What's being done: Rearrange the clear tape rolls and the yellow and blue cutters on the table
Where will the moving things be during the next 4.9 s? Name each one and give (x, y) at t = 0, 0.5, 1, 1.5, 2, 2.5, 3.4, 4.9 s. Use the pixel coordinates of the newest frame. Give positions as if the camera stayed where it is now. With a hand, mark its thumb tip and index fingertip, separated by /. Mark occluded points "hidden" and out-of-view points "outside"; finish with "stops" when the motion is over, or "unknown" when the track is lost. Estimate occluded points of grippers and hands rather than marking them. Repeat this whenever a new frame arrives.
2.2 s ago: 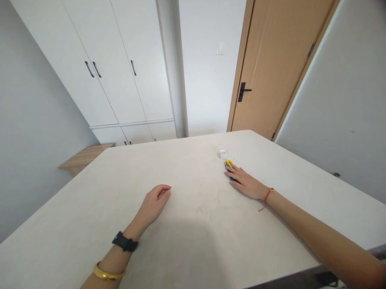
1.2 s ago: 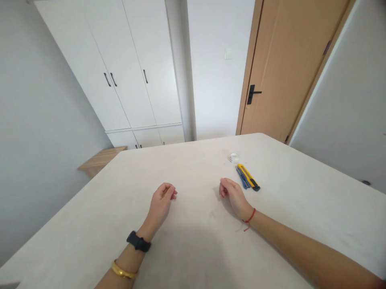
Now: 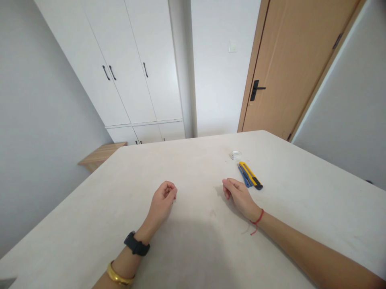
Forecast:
clear tape roll with spoked core: (236, 154) (236, 154) (236, 154) (236, 154) (236, 154) (236, 154) (236, 154) (206, 177)
left hand: (177, 188)/(175, 192) (178, 187)/(175, 194) (178, 187)/(175, 195) (178, 189)/(176, 193) (176, 189)/(175, 192) (176, 188)/(174, 194) (180, 189)/(177, 195) (187, 196)/(187, 189)
right hand: (222, 179)/(225, 193) (222, 179)/(225, 192) (222, 179)/(224, 192) (221, 180)/(224, 193) (222, 179)/(225, 192) (222, 180)/(224, 192) (221, 177)/(225, 188) (208, 183)/(206, 166)

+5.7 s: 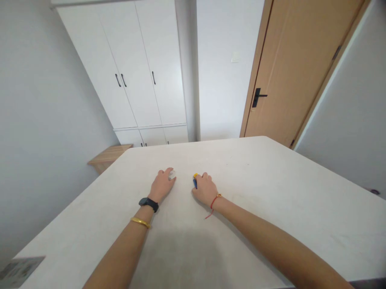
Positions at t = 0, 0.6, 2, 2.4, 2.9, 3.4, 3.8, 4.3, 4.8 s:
yellow cutter: (197, 177) (165, 178) (160, 188) stops
blue cutter: (195, 184) (154, 187) (153, 191) stops
clear tape roll with spoked core: (172, 174) (154, 173) (153, 176) stops
left hand: (174, 177)/(172, 169) (156, 178)/(154, 166) (189, 187)/(188, 189) (180, 183)/(178, 187) (180, 184)/(179, 189) stops
right hand: (196, 188)/(196, 182) (155, 189)/(165, 179) (225, 182)/(225, 185) (233, 176)/(235, 181) (231, 177)/(233, 183) stops

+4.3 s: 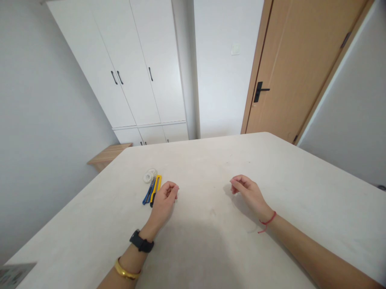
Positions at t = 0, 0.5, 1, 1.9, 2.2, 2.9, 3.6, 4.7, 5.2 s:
yellow cutter: (156, 189) (156, 189) (156, 189) (163, 196) (181, 209) (183, 208) (188, 205) stops
blue cutter: (149, 193) (149, 193) (149, 193) (171, 202) (177, 205) (183, 198) hidden (181, 215) (181, 209)
clear tape roll with spoked core: (148, 177) (148, 177) (148, 177) (181, 180) (190, 181) (207, 210) stops
clear tape roll: hidden hidden hidden hidden hidden (210, 190) (210, 186) (218, 186) (217, 185)
left hand: (178, 186)/(177, 191) (178, 186)/(177, 191) (179, 186)/(178, 190) (168, 173)/(164, 170) (191, 184)/(191, 176) (191, 196)/(195, 181) (190, 197)/(185, 188) (186, 199)/(185, 187) (186, 196)/(189, 188)
right hand: (230, 179)/(232, 184) (230, 179)/(232, 184) (230, 179)/(232, 185) (223, 180)/(224, 184) (202, 189)/(200, 180) (226, 196)/(211, 178) (215, 199)/(209, 183) (219, 190)/(216, 180) (218, 190)/(215, 179)

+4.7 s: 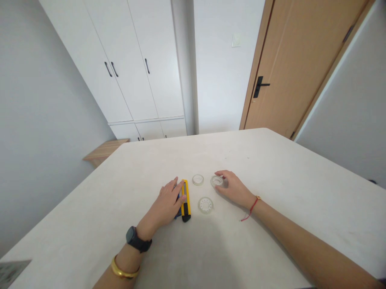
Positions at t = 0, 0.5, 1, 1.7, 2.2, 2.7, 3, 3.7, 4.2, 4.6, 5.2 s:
blue cutter: (179, 210) (179, 204) (177, 201) stops
clear tape roll: (217, 181) (216, 181) (224, 171) stops
clear tape roll: (198, 179) (198, 179) (198, 179) (198, 179) (198, 178) (201, 170) (216, 165) (225, 170) stops
left hand: (184, 195)/(184, 182) (185, 191)/(187, 183) (172, 178)/(174, 177) (160, 176)/(160, 175) stops
right hand: (218, 186)/(215, 175) (216, 186)/(214, 175) (225, 177)/(222, 164) (212, 182)/(208, 169) (198, 187)/(195, 175) (202, 176)/(198, 167) (216, 172)/(213, 163) (226, 175)/(222, 167) stops

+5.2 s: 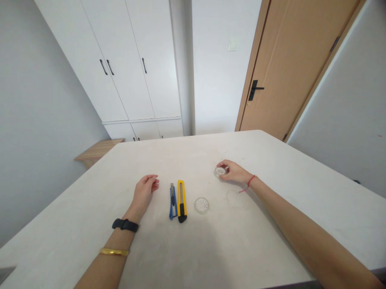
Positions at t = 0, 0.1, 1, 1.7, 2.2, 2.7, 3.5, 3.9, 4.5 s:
clear tape roll with spoked core: (201, 205) (201, 205) (201, 205) (198, 174) (215, 163) (218, 168) stops
right hand: (221, 176)/(218, 168) (222, 177)/(218, 169) (213, 186)/(207, 171) (200, 183)/(194, 172) (216, 168)/(212, 160) (220, 173)/(216, 165) (221, 175)/(216, 167) stops

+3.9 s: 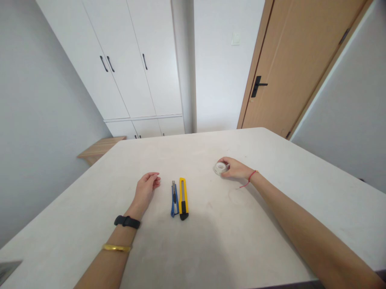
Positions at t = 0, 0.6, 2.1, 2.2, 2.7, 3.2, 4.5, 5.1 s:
yellow cutter: (183, 198) (183, 198) (198, 197) (208, 197) (234, 197) stops
blue cutter: (174, 199) (174, 199) (175, 199) (175, 198) (174, 198) (204, 201) (228, 201) (228, 201)
left hand: (158, 175)/(158, 174) (158, 175)/(158, 174) (179, 215)/(178, 191) (178, 215)/(177, 191) (177, 215)/(179, 194) (207, 223)/(207, 199) (236, 220)/(232, 195) (237, 223)/(232, 194)
right hand: (223, 175)/(218, 166) (224, 175)/(218, 167) (196, 224)/(192, 196) (208, 223)/(203, 198) (237, 221)/(229, 196) stops

